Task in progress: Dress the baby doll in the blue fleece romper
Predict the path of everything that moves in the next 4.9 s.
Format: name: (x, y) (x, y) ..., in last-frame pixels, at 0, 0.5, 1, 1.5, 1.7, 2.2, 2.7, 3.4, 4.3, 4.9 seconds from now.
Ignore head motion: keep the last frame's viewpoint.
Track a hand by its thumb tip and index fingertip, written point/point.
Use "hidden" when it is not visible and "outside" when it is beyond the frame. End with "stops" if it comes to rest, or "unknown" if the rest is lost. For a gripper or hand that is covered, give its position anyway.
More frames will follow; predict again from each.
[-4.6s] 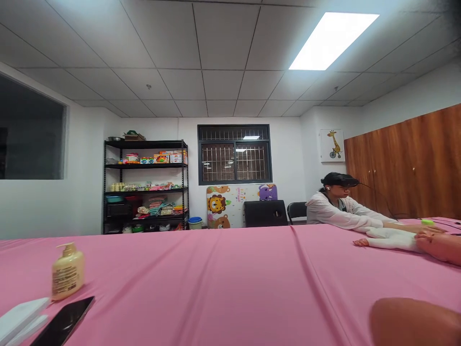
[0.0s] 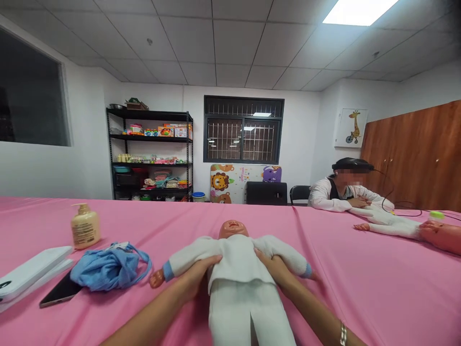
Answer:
baby doll in white top: (241, 284) (237, 260) (237, 254) (236, 248) stops
right hand: (256, 249)/(258, 253) (246, 239)/(251, 245) unknown

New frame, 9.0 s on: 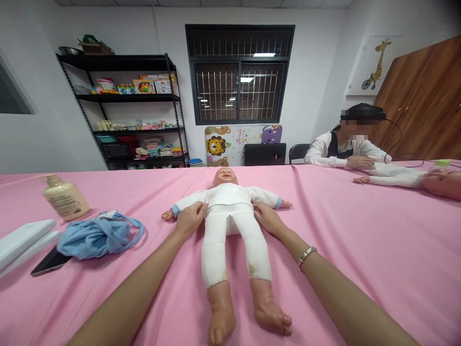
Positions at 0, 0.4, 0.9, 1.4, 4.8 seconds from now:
left hand: (208, 207)/(208, 211) (202, 204)/(203, 202) (217, 213)/(213, 203) (154, 225)/(158, 220) unknown

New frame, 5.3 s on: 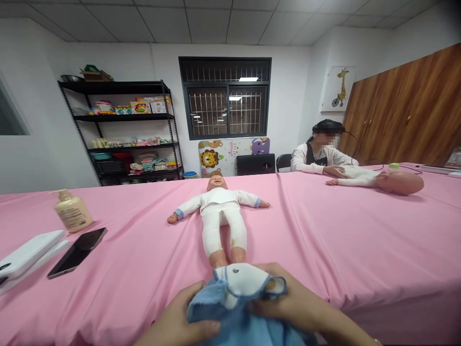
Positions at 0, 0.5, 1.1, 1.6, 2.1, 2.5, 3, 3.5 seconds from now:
blue fleece romper: (241, 309) (239, 288) (228, 255) (233, 246) (231, 243) (230, 246) (226, 248) (224, 239)
left hand: (219, 318)/(222, 300) (216, 284)/(218, 252) (209, 220)/(207, 224) (212, 215)/(215, 212) (215, 217)/(217, 212) (210, 215)/(211, 214) (211, 216)/(215, 215) unknown
right hand: (247, 310)/(237, 294) (224, 262)/(214, 249) (226, 238)/(218, 227) unknown

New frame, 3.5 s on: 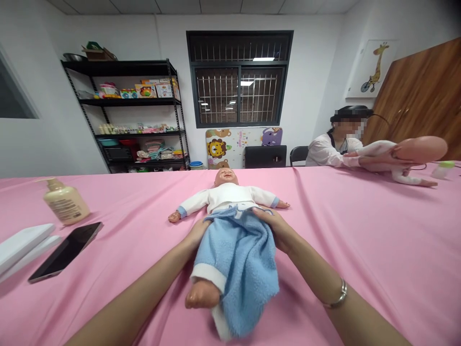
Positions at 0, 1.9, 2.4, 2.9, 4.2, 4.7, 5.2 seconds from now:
blue fleece romper: (238, 255) (234, 263) (243, 267) (244, 250) (240, 250) (249, 247) (250, 242)
right hand: (252, 210)/(243, 210) (251, 208)/(247, 204) (243, 215)/(241, 204) (255, 202)/(241, 209) (257, 245)/(243, 217) (261, 222)/(256, 220) (255, 214)/(251, 209)

